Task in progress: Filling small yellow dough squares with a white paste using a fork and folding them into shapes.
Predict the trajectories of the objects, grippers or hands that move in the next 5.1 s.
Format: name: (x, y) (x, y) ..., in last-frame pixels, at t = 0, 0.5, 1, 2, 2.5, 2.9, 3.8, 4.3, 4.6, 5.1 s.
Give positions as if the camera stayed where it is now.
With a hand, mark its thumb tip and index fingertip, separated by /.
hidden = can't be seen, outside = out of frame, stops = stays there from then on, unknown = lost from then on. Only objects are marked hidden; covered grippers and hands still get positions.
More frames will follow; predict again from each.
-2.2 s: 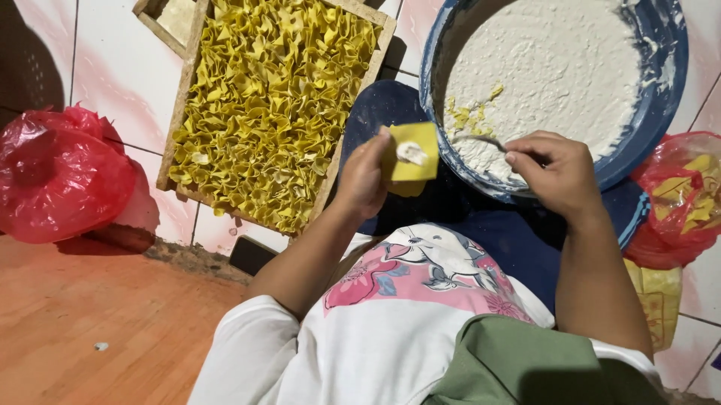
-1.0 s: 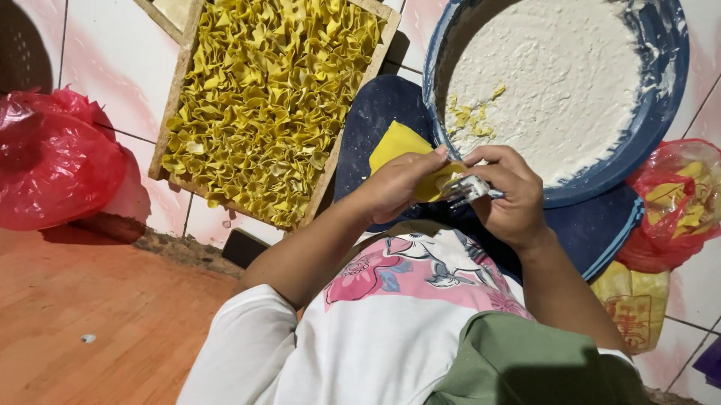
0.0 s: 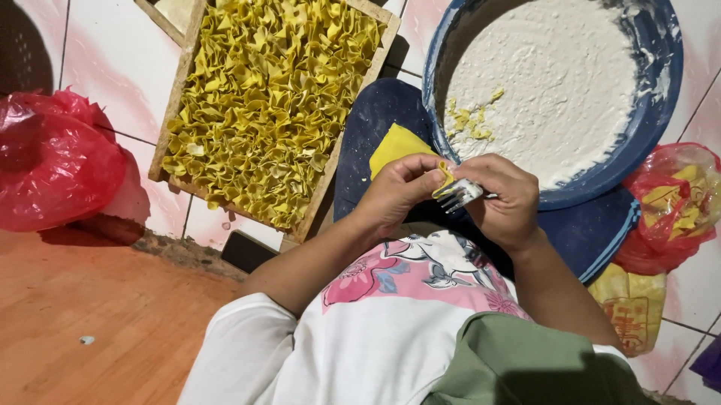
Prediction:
metal fork: (465, 192) (497, 167) (504, 158) (469, 170) (502, 134) (495, 121) (478, 117) stops
yellow dough square: (445, 178) (451, 176) (456, 180) (461, 172) (414, 162) (321, 134) (160, 169) (159, 160) (158, 158) (162, 164)
left hand: (443, 177)/(448, 166) (436, 173)/(443, 159) (443, 182)/(445, 166) (460, 194)/(469, 171) (420, 168)/(416, 148) (339, 136)/(330, 131) (164, 175)/(161, 177) (165, 164)/(162, 160) (168, 156)/(148, 149) (410, 180)/(408, 173)
right hand: (446, 179)/(447, 177) (481, 166)/(478, 165) (479, 169)/(472, 179) (462, 163)/(466, 167) (484, 153)/(475, 158) (490, 143)/(484, 142) (474, 139)/(467, 139) stops

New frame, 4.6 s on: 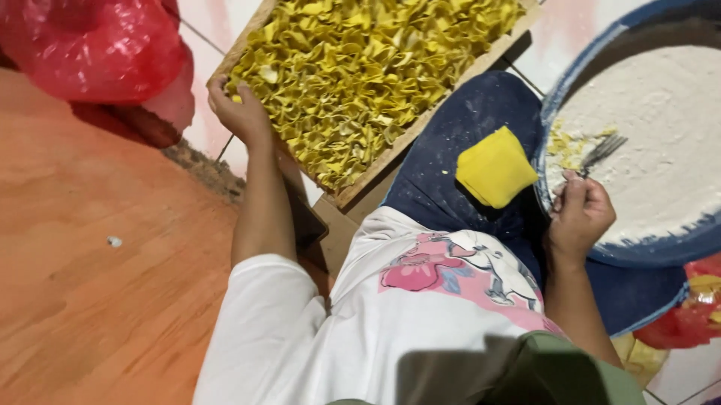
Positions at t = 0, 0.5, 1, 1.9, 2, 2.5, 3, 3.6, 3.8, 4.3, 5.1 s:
metal fork: (593, 159) (587, 163) (578, 185) (566, 200) (560, 199) (569, 202) (562, 212) (557, 210) (556, 200) (590, 204) (560, 210)
yellow dough square: (235, 90) (248, 101) (248, 101) hidden hidden hidden hidden hidden hidden hidden hidden
yellow dough square: hidden (505, 167) (510, 166) (491, 168) (490, 169) (488, 168) (488, 168) (521, 178) (517, 177) (484, 139) (473, 148)
left hand: (241, 90)/(225, 76) (502, 203)/(503, 196) (512, 200)/(506, 197) (489, 149)/(498, 141) (488, 151)/(497, 143) (486, 153)/(497, 142) (487, 153)/(497, 142) (514, 158)/(532, 145) (506, 158)/(519, 152) (463, 126)/(470, 126) (457, 134)/(463, 136)
right hand: (577, 181)/(570, 179) (570, 182)/(563, 181) (585, 207)/(585, 195) (584, 220)/(579, 212) (578, 216)/(570, 208) (586, 226)/(578, 217) (581, 227)/(569, 222) (565, 230)/(568, 223) (565, 225)/(570, 217) (603, 231)/(597, 224) (588, 228)/(572, 227)

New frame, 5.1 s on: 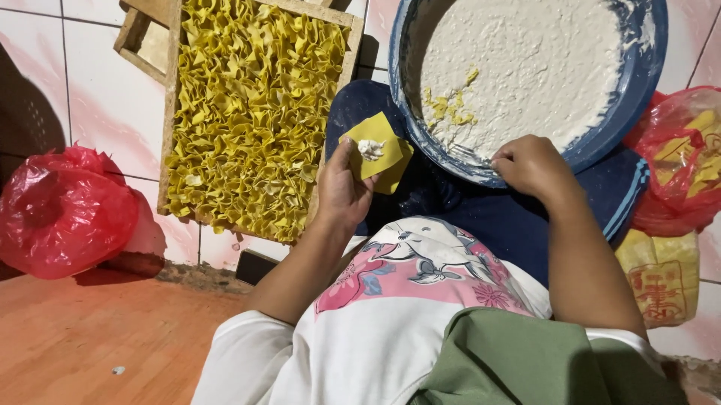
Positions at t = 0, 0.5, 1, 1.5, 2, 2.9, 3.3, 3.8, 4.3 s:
metal fork: (478, 158) (473, 154) (472, 149) (460, 149) (420, 157) (426, 180) (428, 181) (436, 178) (430, 176)
yellow dough square: (373, 146) (372, 146) (375, 147) (373, 147) (397, 152) (410, 171) (402, 180) (416, 168) (412, 175)
left hand: (346, 143)/(357, 142) (346, 144)/(357, 142) (347, 145)/(357, 143) (345, 143)/(355, 141) (367, 143)/(381, 142) (401, 142)/(423, 156) (396, 137)/(426, 143) (412, 168)/(419, 156) (413, 176)/(418, 162)
right hand: (507, 162)/(497, 167) (492, 158)/(485, 163) (491, 156)/(483, 156) (481, 157)/(476, 156) (447, 172)/(440, 163) (422, 170)/(424, 167) (426, 170)/(417, 168) (423, 170)/(420, 168) (428, 174)/(418, 162)

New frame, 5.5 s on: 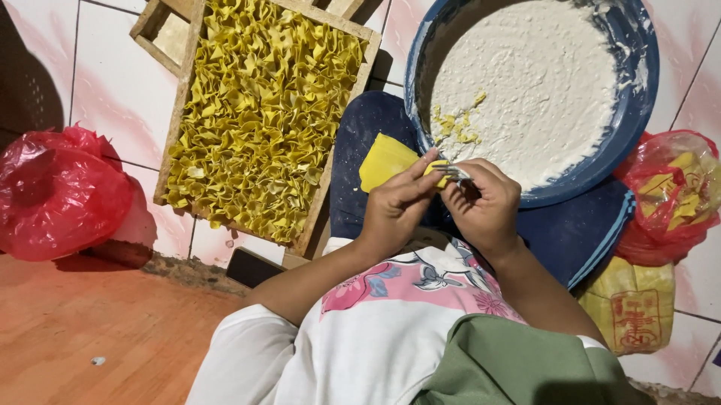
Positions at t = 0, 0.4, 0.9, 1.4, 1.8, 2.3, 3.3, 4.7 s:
metal fork: (455, 172) (447, 169) (488, 137) (487, 136) (489, 135) (489, 131) (490, 150) (476, 169)
yellow dough square: (438, 173) (419, 176) (251, 170) (200, 200) (193, 189) (186, 184) hidden hidden
left hand: (436, 191)/(444, 170) (421, 189)/(422, 149) (263, 162)/(253, 161) (202, 204)/(198, 206) (202, 189)/(200, 194) (205, 180)/(198, 177) (408, 197)/(407, 193) (390, 158)/(402, 147)
right hand: (444, 171)/(443, 172) (434, 174)/(435, 171) (466, 146)/(474, 163) (473, 143)/(468, 148) (474, 142)/(468, 148) (475, 142)/(468, 147) (503, 173)/(500, 160) (493, 174)/(486, 171)

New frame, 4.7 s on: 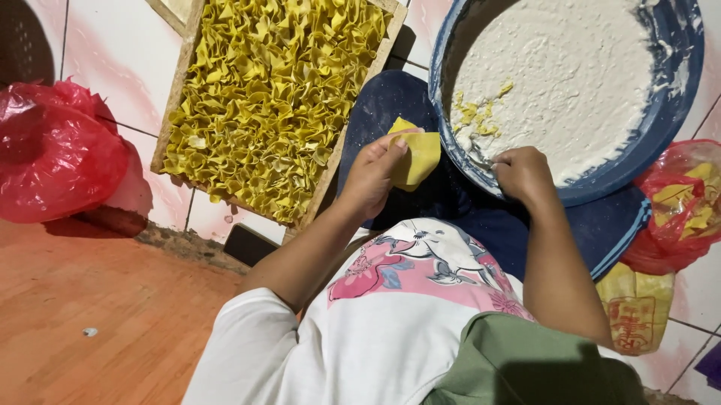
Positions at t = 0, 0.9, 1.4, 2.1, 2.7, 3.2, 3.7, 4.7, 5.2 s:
metal fork: (484, 161) (447, 148) (496, 146) (480, 148) (455, 157) (467, 175) (462, 177) (452, 185) (494, 160)
yellow dough square: (416, 158) (431, 142) (397, 123) (405, 135) (418, 138) (440, 156) (432, 176) (439, 178) (451, 176)
left hand: (403, 143)/(415, 132) (403, 131)/(419, 127) (363, 117)/(377, 115) (372, 125)/(387, 123) (385, 128)/(401, 126) (419, 125)/(447, 137) (435, 135)/(456, 145) (439, 179)/(444, 164) (437, 179)/(444, 161)
right hand: (501, 168)/(494, 164) (465, 167)/(464, 162) (515, 164)/(513, 158) (498, 167)/(495, 160) (477, 169)/(475, 164) (459, 159)/(458, 157) (450, 168)/(448, 164) (448, 170)/(442, 170) (472, 174)/(468, 169)

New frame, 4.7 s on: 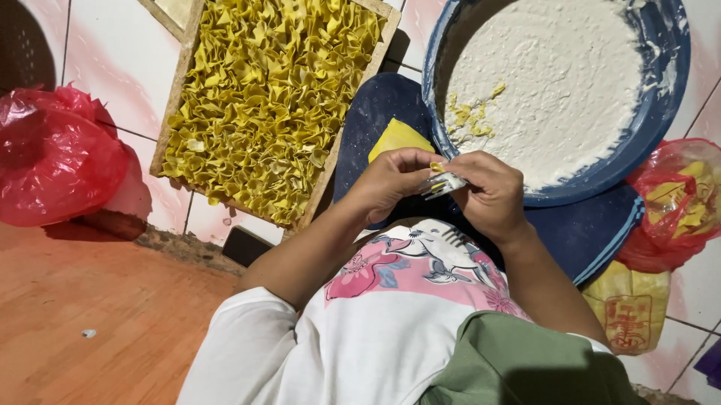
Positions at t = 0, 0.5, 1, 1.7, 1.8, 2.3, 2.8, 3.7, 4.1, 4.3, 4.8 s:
metal fork: (448, 183) (490, 158) (496, 159) (470, 163) (466, 165) (483, 129) (497, 119) (499, 124) (500, 123) (499, 123) (494, 118)
yellow dough square: (436, 177) (448, 175) (453, 177) (459, 170) (451, 171) (383, 144) (234, 162) (201, 177) (201, 173) (200, 171) hidden
left hand: (436, 178)/(441, 163) (434, 178)/(441, 160) (443, 181)/(444, 163) (450, 188)/(459, 159) (444, 182)/(450, 153) (389, 149)/(382, 131) (241, 156)/(240, 155) (203, 180)/(197, 179) stops
right hand: (445, 169)/(438, 168) (468, 172)/(465, 168) (463, 171)/(465, 169) (462, 165)/(461, 164) (456, 168)/(456, 166) (468, 150)/(462, 158) (481, 138)/(475, 138) stops

